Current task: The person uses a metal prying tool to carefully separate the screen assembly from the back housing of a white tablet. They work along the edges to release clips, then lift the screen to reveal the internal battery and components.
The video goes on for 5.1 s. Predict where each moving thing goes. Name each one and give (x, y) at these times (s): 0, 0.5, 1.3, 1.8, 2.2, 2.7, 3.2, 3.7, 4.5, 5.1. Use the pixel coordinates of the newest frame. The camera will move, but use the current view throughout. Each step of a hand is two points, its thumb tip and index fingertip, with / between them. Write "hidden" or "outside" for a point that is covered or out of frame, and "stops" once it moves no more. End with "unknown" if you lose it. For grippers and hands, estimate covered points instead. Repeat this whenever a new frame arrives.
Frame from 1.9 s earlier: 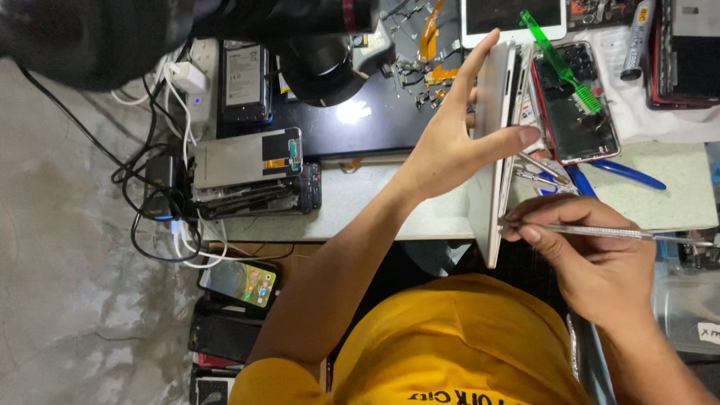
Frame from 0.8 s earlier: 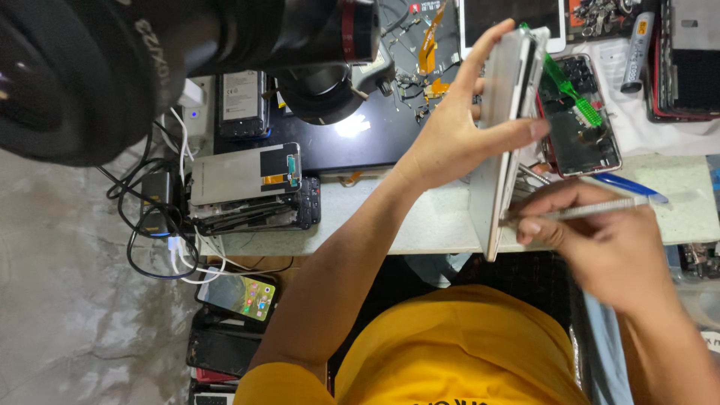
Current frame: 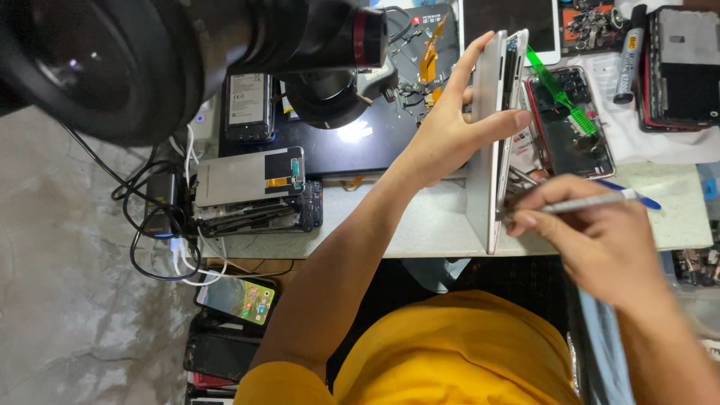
white tablet screen assembly with battery: (507, 144) (503, 142) (516, 139) (519, 135) (504, 143) (484, 172) (472, 209) (449, 209) (440, 216) (437, 220)
silver tablet back housing: (486, 144) (481, 145) (491, 141) (494, 137) (483, 145) (471, 177) (457, 235) (448, 244) (434, 255) (431, 259)
metal prying tool: (585, 202) (591, 249) (531, 193) (558, 198) (583, 233) (575, 218) (559, 212) (524, 210) (513, 207) (511, 212)
left hand: (527, 124)/(492, 29) (512, 123)/(479, 35) (537, 122)/(505, 27) (534, 115)/(506, 29) (519, 116)/(484, 35) (471, 124)/(429, 84) (442, 197)/(403, 132) (418, 242)/(377, 166) (409, 252)/(359, 196) (390, 256)/(357, 196)
right hand: (527, 214)/(523, 214) (525, 239)/(524, 233) (501, 224)/(511, 219) (514, 225)/(518, 224) (564, 235)/(555, 237) (543, 244)/(538, 201) (543, 289)/(523, 211) (504, 285)/(512, 184) (503, 266)/(492, 187) (498, 275)/(489, 191)

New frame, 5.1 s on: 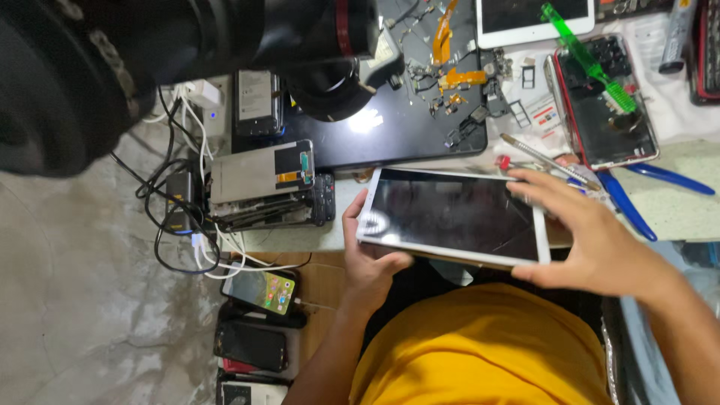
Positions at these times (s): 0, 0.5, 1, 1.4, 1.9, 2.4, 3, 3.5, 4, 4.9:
white tablet screen assembly with battery: (453, 217) (462, 235) (460, 242) (467, 255) (483, 248) (488, 248) (492, 241) (491, 245) stops
metal prying tool: (536, 207) (610, 243) (557, 295) (525, 326) (595, 229) (594, 216) (542, 239) (570, 175) (600, 220) (599, 257)
left hand: (403, 257)/(370, 193) (398, 211)/(379, 179) (439, 181)/(423, 158) (474, 170)/(448, 162) (480, 168)/(464, 165) (486, 170)/(480, 165) (498, 167)/(493, 161) (506, 174)/(486, 170) (501, 169)/(485, 171) (497, 172)/(487, 170)
right hand: (521, 274)/(512, 184) (542, 279)/(561, 183) (501, 305)/(496, 271) (498, 347)/(495, 298) (569, 231)/(538, 247) (536, 206)/(533, 191) (520, 216)/(525, 186) (536, 183)/(530, 181) (546, 213)/(548, 202) (541, 251)/(547, 235)

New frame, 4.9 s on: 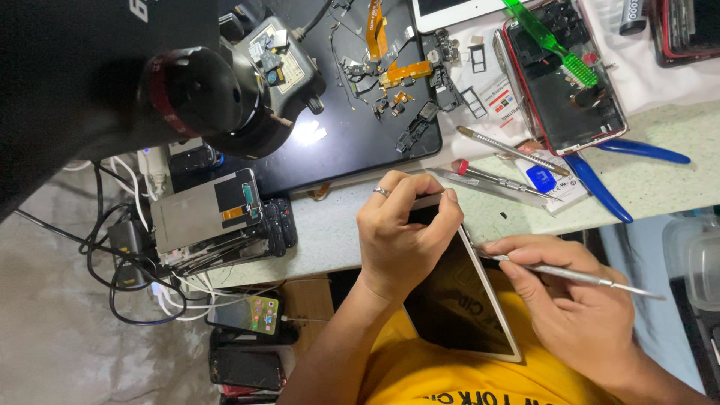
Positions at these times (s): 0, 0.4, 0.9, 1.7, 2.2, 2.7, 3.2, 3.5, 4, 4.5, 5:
white tablet screen assembly with battery: (452, 283) (448, 279) (440, 270) (436, 271) (441, 266) (443, 263) (425, 251) (422, 253) (418, 255) (417, 256) (411, 263)
metal prying tool: (571, 275) (511, 304) (523, 268) (512, 235) (531, 222) (559, 261) (565, 262) (562, 266) (545, 245) (623, 47) (578, 77)
left hand: (450, 192)/(438, 192) (449, 190)/(437, 188) (439, 185)/(428, 184) (437, 181)/(424, 186) (438, 180)/(426, 180) (439, 178)/(423, 176) (407, 206)/(387, 170) (404, 218)/(382, 178) (391, 212)/(368, 182) (389, 208)/(366, 181) (373, 210)/(365, 184)
right hand: (510, 270)/(514, 253) (488, 280)/(488, 259) (490, 263)/(488, 252) (487, 250)/(484, 238) (491, 241)/(487, 234) (507, 275)/(503, 268) (517, 279)/(510, 275) (520, 280)/(514, 273) (511, 263)/(503, 260) (627, 100)/(634, 82) (488, 285)/(494, 253)

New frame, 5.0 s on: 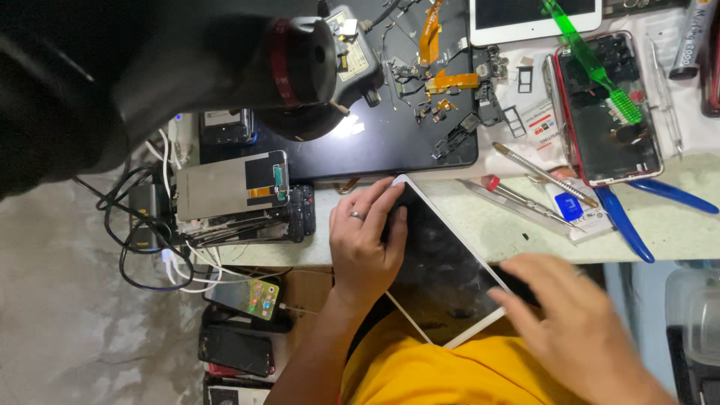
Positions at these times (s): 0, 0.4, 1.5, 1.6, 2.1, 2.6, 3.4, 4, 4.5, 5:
white tablet screen assembly with battery: (433, 267) (442, 267) (395, 310) (392, 309) (375, 311) (378, 321) (373, 316) (413, 242) (424, 240) (439, 238)
silver tablet back housing: hidden hidden (459, 241) (462, 241) (496, 242) (538, 203) (522, 109) (656, 63) (621, 95) hidden
left hand: (402, 210)/(399, 183) (428, 203)/(423, 177) (326, 214)/(359, 245) (321, 228)/(355, 242) (310, 189)/(329, 251) (298, 207)/(338, 234) (301, 292)/(398, 244) (353, 197)/(428, 185) (371, 186)/(414, 184) (385, 190)/(428, 187)
right hand: (503, 299)/(514, 268) (521, 293)/(501, 280) (529, 293)/(520, 272) (533, 293)/(526, 272) (575, 293)/(570, 275) (622, 264)/(614, 244) (603, 165)/(598, 146) outside (706, 138)/outside unknown

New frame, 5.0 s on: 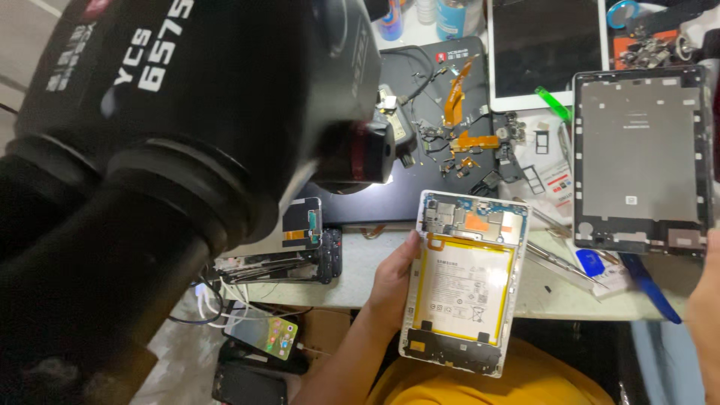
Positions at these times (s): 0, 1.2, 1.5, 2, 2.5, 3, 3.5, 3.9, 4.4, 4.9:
white tablet screen assembly with battery: (465, 283) (472, 277) (472, 277) (443, 260) (440, 275) (441, 279) (443, 279) (438, 284) stops
red-capped precision screwdriver: (557, 261) (557, 261) (557, 261) (557, 261) (556, 246) (538, 245) (561, 266) (540, 239) (573, 252) (545, 237)
left hand: (413, 234)/(455, 233) (429, 241)/(461, 240) (429, 243)/(462, 242) (416, 225)/(429, 219) (478, 247)/(474, 236) (477, 255)/(469, 237) (467, 322)/(479, 259) (458, 339)/(482, 276) (496, 344)/(493, 275) (498, 340)/(493, 274)

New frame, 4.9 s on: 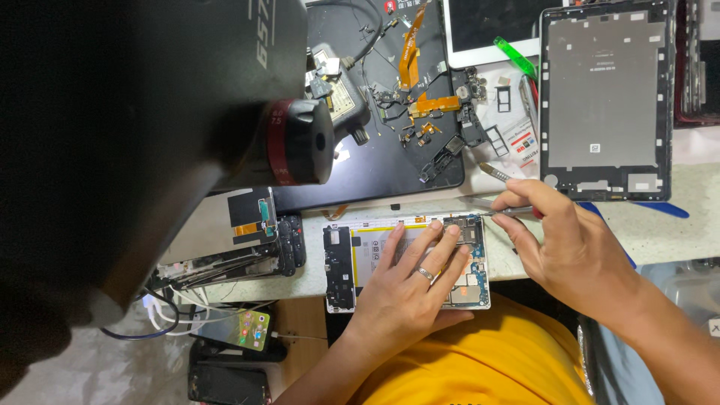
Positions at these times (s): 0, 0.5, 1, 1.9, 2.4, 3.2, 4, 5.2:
red-capped precision screwdriver: (512, 210) (494, 217) (479, 223) (467, 235) (478, 234) (480, 227) (511, 227) (538, 242)
left hand: (472, 314)/(463, 249) (470, 316)/(461, 250) (466, 318)/(458, 251) (465, 320)/(446, 239) (465, 318)/(446, 238) (468, 315)/(445, 235) (471, 302)/(456, 248) (465, 217)/(470, 209)
right hand: (498, 222)/(522, 185) (480, 223)/(509, 212) (484, 210)/(519, 199) (482, 225)/(478, 209) (494, 223)/(480, 203) (487, 224)/(492, 203) (524, 222)/(528, 204) (535, 238)/(542, 232)

